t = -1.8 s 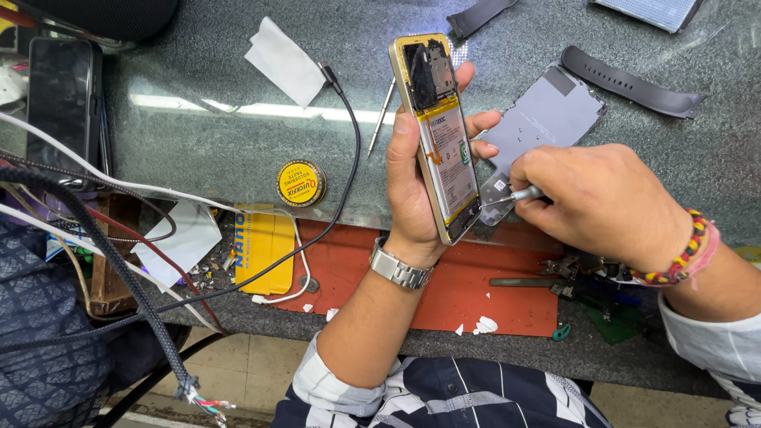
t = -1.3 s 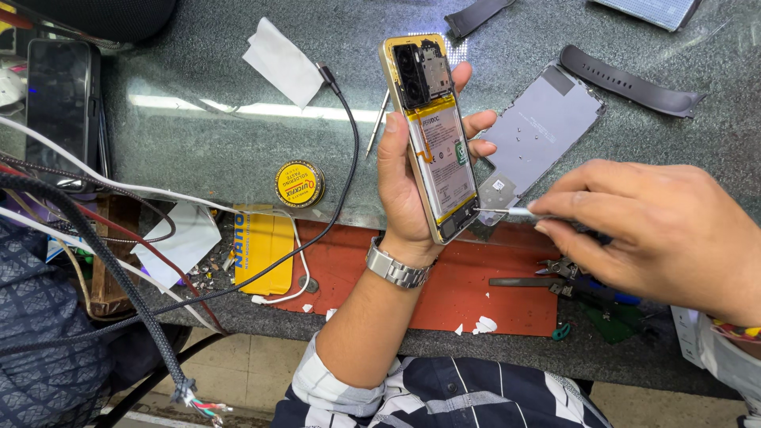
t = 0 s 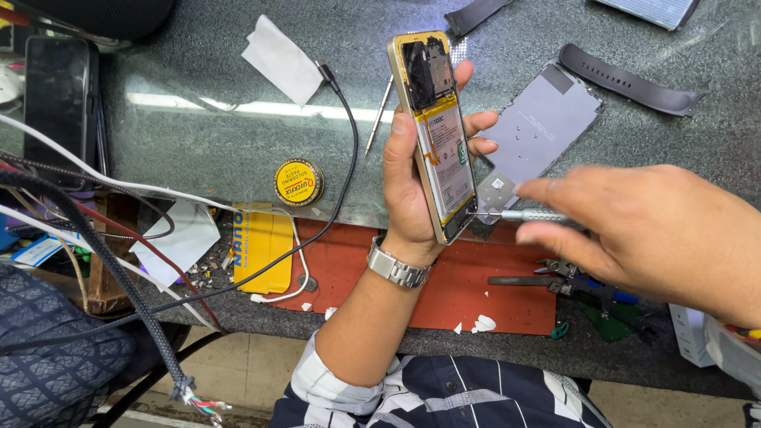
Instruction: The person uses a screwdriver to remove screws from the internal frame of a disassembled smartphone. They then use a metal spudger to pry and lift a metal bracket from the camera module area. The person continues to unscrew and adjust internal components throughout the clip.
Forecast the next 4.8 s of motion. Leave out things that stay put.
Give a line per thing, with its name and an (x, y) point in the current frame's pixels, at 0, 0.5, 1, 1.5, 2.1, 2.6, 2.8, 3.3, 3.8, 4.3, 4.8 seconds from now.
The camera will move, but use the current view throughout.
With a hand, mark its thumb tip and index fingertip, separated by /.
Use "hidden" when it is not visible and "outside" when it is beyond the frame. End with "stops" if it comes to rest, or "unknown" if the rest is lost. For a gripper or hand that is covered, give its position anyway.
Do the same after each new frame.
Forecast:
precision screwdriver: (529, 215) (530, 217) (524, 210) (515, 210) (529, 210) (531, 211) (529, 209) (525, 202) (486, 216) stops
right hand: (529, 245)/(522, 192) (533, 249)/(519, 197) (547, 237)/(534, 210) (537, 239)/(529, 207) (533, 238)/(518, 190) (531, 238)/(518, 187) (532, 238)/(520, 188) (555, 228)/(533, 198) (489, 227)/(483, 197) (483, 220)/(485, 192) (483, 221)/(488, 195)

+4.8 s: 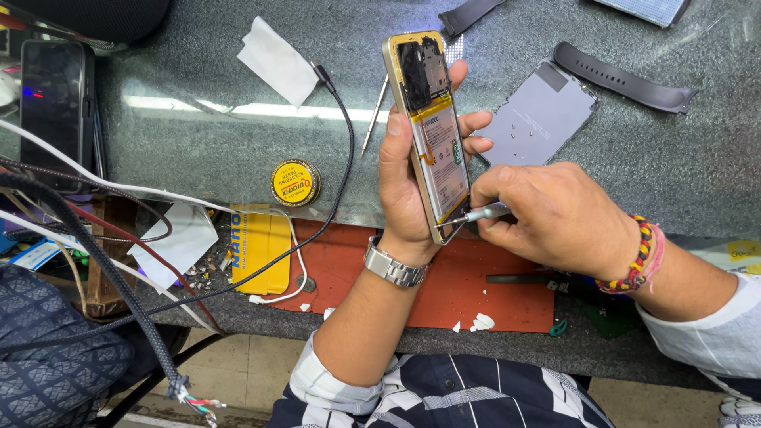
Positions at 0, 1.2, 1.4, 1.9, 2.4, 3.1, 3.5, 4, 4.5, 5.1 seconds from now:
gold smartphone with exposed battery: (430, 138) (429, 138) (429, 138) (428, 138) (430, 138) (430, 139) (431, 139) (456, 137) stops
precision screwdriver: (484, 213) (504, 239) (501, 240) (492, 242) (498, 242) (507, 233) (548, 152) (543, 159) (512, 233) (512, 228)
left hand: (386, 122)/(431, 72) (386, 121)/(429, 72) (387, 124)/(428, 75) (388, 125)/(426, 74) (388, 124)/(428, 72) (390, 124)/(428, 73) (386, 121)/(434, 70) (413, 105)/(478, 70) (411, 107)/(474, 77) (412, 106)/(474, 76)
right hand: (480, 219)/(484, 194) (524, 260)/(523, 241) (526, 259)/(526, 238) (531, 282)/(506, 230) (532, 280)/(508, 225) (548, 263)/(523, 240) (569, 180)/(562, 157) (565, 188)/(552, 170) (545, 267)/(526, 239) (545, 261)/(528, 231)

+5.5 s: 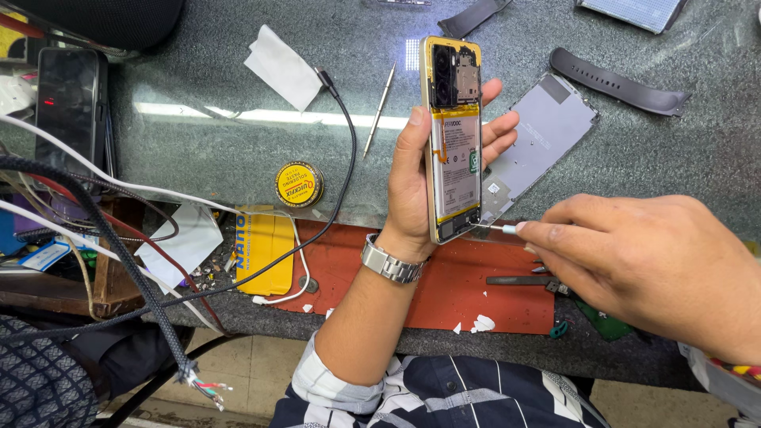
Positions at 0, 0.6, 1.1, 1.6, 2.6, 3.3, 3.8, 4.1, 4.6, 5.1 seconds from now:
gold smartphone with exposed battery: (452, 140) (449, 142) (448, 140) (447, 141) (441, 142) (442, 142) (442, 142) (443, 142) (455, 126) (464, 105)
precision screwdriver: (510, 229) (513, 221) (490, 238) (499, 226) (521, 214) (535, 214) (527, 213) (531, 209) (622, 159) (539, 192)
left hand: (412, 109)/(473, 78) (407, 112)/(467, 79) (407, 114)/(461, 78) (404, 112)/(458, 76) (398, 114)/(454, 77) (400, 113)/(454, 77) (401, 113)/(454, 76) (401, 114)/(454, 75) (442, 123)/(418, 76) (444, 113)/(431, 89)
right hand: (546, 263)/(527, 232) (540, 246)/(520, 212) (478, 241)/(480, 216) (481, 231)/(496, 210) (542, 235)/(542, 218) (537, 244)/(524, 187) (536, 250)/(525, 205) (554, 241)/(537, 214) (595, 178)/(600, 143) (554, 208)/(550, 177)

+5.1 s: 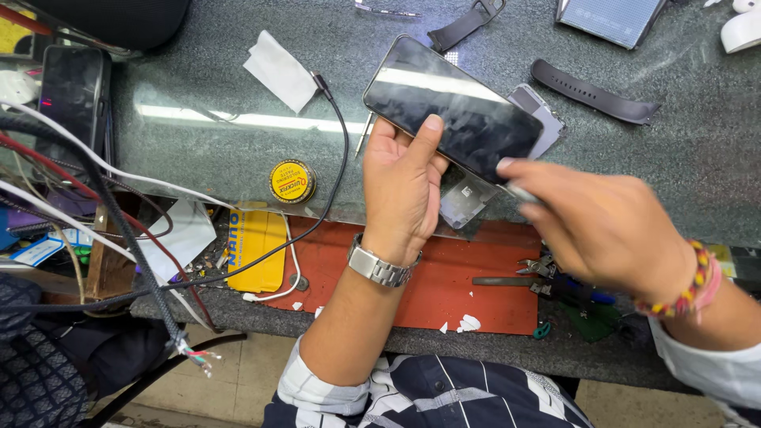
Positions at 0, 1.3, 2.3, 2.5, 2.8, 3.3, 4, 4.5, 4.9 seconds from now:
gold smartphone with exposed battery: (453, 112) (426, 195) (447, 259) (445, 258) (444, 261) (446, 262) (441, 255) (434, 252) (433, 252)
precision screwdriver: (522, 194) (516, 229) (472, 230) (471, 238) (465, 258) (462, 267) (505, 236) (555, 202) (553, 211)
left hand: (434, 119)/(422, 96) (364, 139)/(451, 117) (415, 204)/(485, 217) (419, 202)/(484, 199) (418, 202)/(480, 171) (423, 205)/(477, 175) (408, 189)/(481, 195) (396, 187)/(488, 167) (394, 190)/(486, 168)
right hand: (535, 209)/(532, 179) (524, 249)/(504, 214) (465, 243)/(479, 211) (464, 248)/(480, 219) (467, 256)/(474, 230) (468, 255)/(476, 234) (473, 243)/(506, 220) (565, 224)/(559, 190) (568, 241)/(570, 210)

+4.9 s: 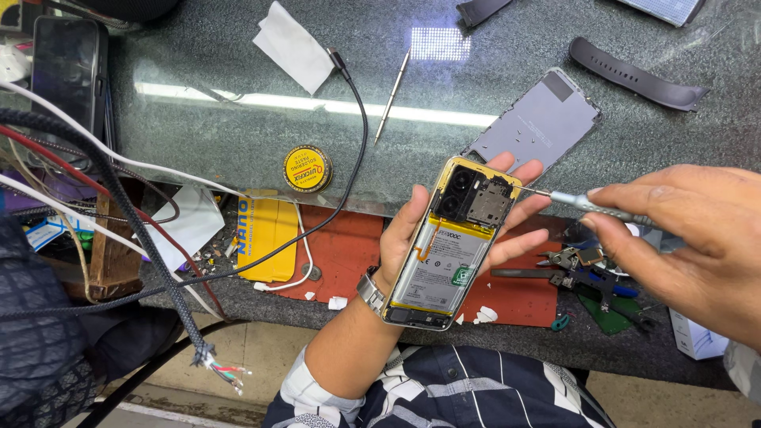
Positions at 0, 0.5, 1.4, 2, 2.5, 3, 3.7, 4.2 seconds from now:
gold smartphone with exposed battery: (453, 244) (455, 245) (459, 247) (462, 253) (467, 257) (457, 243) (467, 257) (479, 271)
precision screwdriver: (580, 202) (578, 199) (572, 196) (548, 204) (539, 199) (583, 147) (567, 216) (543, 255)
left hand: (414, 179)/(510, 156) (416, 182)/(509, 156) (427, 191)/(509, 155) (435, 198)/(509, 162) (448, 211)/(507, 173) (421, 180)/(504, 151) (441, 209)/(493, 154) (466, 239)/(491, 159)
right hand: (594, 234)/(598, 202) (591, 231)/(593, 198) (598, 226)/(584, 195) (523, 206)/(548, 180) (515, 204)/(549, 175) (551, 159)/(587, 127) (510, 226)/(557, 207) (486, 247)/(532, 245)

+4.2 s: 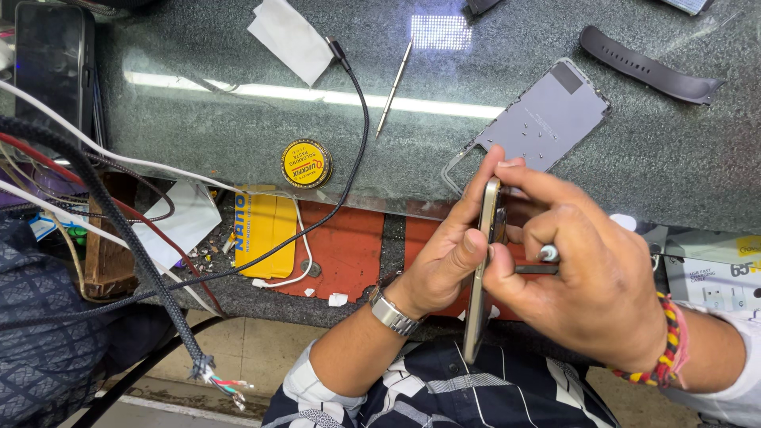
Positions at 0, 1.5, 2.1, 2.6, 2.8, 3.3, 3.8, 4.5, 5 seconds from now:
gold smartphone with exposed battery: (483, 269) (501, 270) (484, 266) (359, 267) (350, 280) (447, 315) (452, 304) (413, 310) (418, 305)
precision screwdriver: (549, 253) (571, 255) (573, 239) (546, 308) (544, 324) hidden hidden (561, 338) (561, 338)
thin metal spudger: (394, 88) (394, 88) (394, 88) (394, 88) (394, 88) (394, 88) (394, 88) (380, 125) (492, 208)
left hand: (470, 237)/(495, 153) (501, 260)/(485, 163) (476, 232)/(477, 144) (312, 201)/(380, 154) (305, 222)/(377, 164) (452, 237)/(509, 245) (410, 230)/(488, 243) (378, 262)/(453, 232) (376, 255)/(462, 220)
right hand: (490, 245)/(538, 243) (501, 256)/(552, 255) (513, 267)/(565, 246) (544, 322)/(546, 299) (558, 328)/(553, 303) (518, 352)/(519, 298) (494, 347)/(494, 261) (416, 118)/(382, 106) (482, 118)/(463, 106)

